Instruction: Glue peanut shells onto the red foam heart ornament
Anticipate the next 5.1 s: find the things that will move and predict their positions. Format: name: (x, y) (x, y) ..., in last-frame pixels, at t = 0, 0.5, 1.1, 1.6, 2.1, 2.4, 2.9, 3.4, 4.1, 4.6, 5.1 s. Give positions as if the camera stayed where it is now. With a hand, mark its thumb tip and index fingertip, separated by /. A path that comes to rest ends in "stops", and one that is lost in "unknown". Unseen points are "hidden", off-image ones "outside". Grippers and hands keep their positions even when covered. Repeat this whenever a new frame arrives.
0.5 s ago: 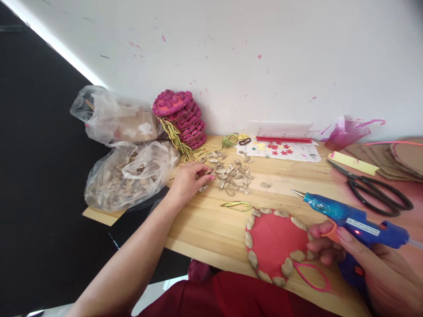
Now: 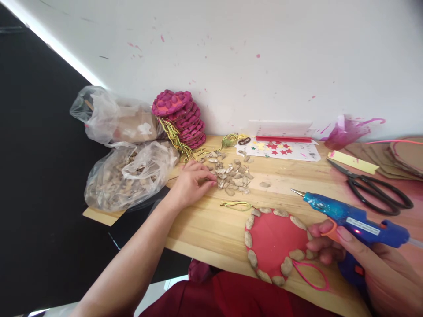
peanut shell: hidden hidden hidden hidden (213, 189) (213, 189) (214, 191) (224, 194) (224, 188) (215, 193) (218, 194)
left hand: (215, 181)/(215, 180) (212, 187)/(216, 186) (211, 188)/(212, 191) (209, 187)/(213, 186) (207, 186)/(212, 188) (210, 187)/(214, 188) (212, 190)/(214, 193) (226, 194)/(227, 193) (222, 186)/(222, 189) (212, 190)/(214, 192) (215, 191)/(217, 194)
right hand: (327, 228)/(327, 243) (329, 229)/(319, 231) (329, 230)/(324, 235) (329, 231)/(320, 233) stops

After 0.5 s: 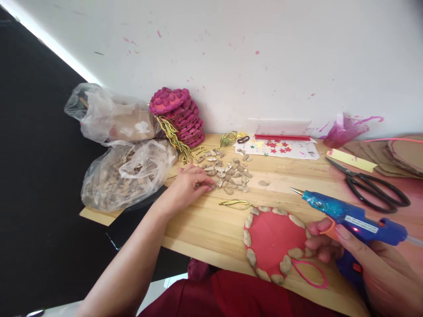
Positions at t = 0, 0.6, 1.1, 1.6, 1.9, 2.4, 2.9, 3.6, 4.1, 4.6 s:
peanut shell: hidden hidden hidden (212, 188) (212, 188) (213, 190) (223, 193) (223, 187) (213, 192) (216, 193)
left hand: (211, 186)/(215, 185) (210, 187)/(210, 190) (208, 186)/(212, 185) (206, 185)/(210, 187) (208, 186)/(213, 187) (211, 189)/(213, 192) (224, 193)/(226, 192) (220, 185)/(221, 188) (210, 189)/(213, 191) (214, 190)/(216, 193)

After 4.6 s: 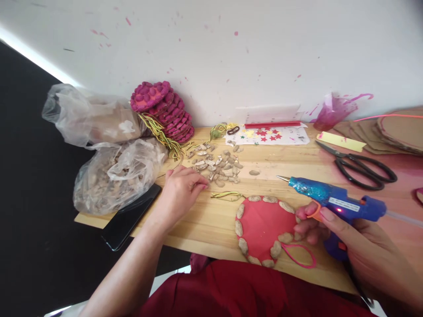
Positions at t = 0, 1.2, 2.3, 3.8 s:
peanut shell: (207, 187) (247, 204) (246, 196) (249, 194)
left hand: (204, 184)/(207, 187) (245, 201)/(243, 206) (242, 199)/(249, 195) (242, 191)/(247, 191)

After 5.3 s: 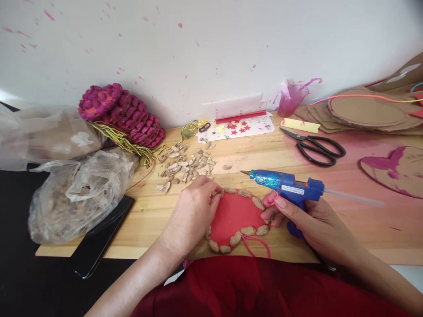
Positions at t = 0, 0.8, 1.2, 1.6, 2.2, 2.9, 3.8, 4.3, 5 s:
blue hot glue gun: (288, 188) (292, 188) (317, 240) (349, 289) (365, 311) (361, 300) (357, 295) (354, 291) (351, 287)
peanut shell: (220, 192) (220, 194) (223, 210) (235, 235) (244, 249) (246, 251) (244, 251) (242, 243) (243, 240)
left hand: (216, 192)/(223, 193) (218, 197)/(217, 191) (222, 221)/(218, 213) (238, 244)/(234, 231) (247, 261)/(239, 244) (248, 259)/(240, 241) (247, 263)/(235, 242) (246, 257)/(235, 239) (245, 251)/(235, 236)
right hand: (274, 196)/(267, 204) (278, 197)/(270, 205) (301, 263)/(293, 273) outside outside outside outside outside (333, 311)/outside

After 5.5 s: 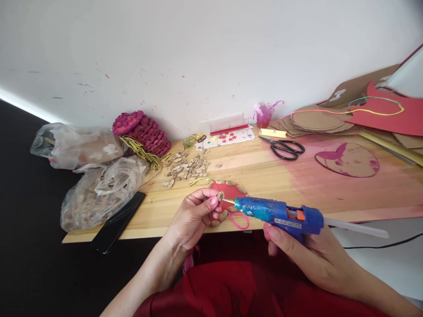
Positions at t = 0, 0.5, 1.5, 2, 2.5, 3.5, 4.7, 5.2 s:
blue hot glue gun: (280, 214) (280, 214) (276, 212) (277, 187) (257, 171) stops
peanut shell: (220, 196) (221, 195) (219, 195) (208, 183) (211, 180) (213, 181) hidden (210, 180)
left hand: (220, 199)/(217, 198) (222, 199)/(218, 198) (219, 197)/(216, 197) (208, 184)/(205, 183) (207, 182)/(212, 182) (210, 181)/(213, 184) (209, 181)/(212, 188) (205, 179)/(211, 179)
right hand: (269, 227)/(275, 252) (269, 225)/(274, 252) (265, 223)/(272, 248) (265, 195)/(260, 207) (249, 178)/(243, 185) stops

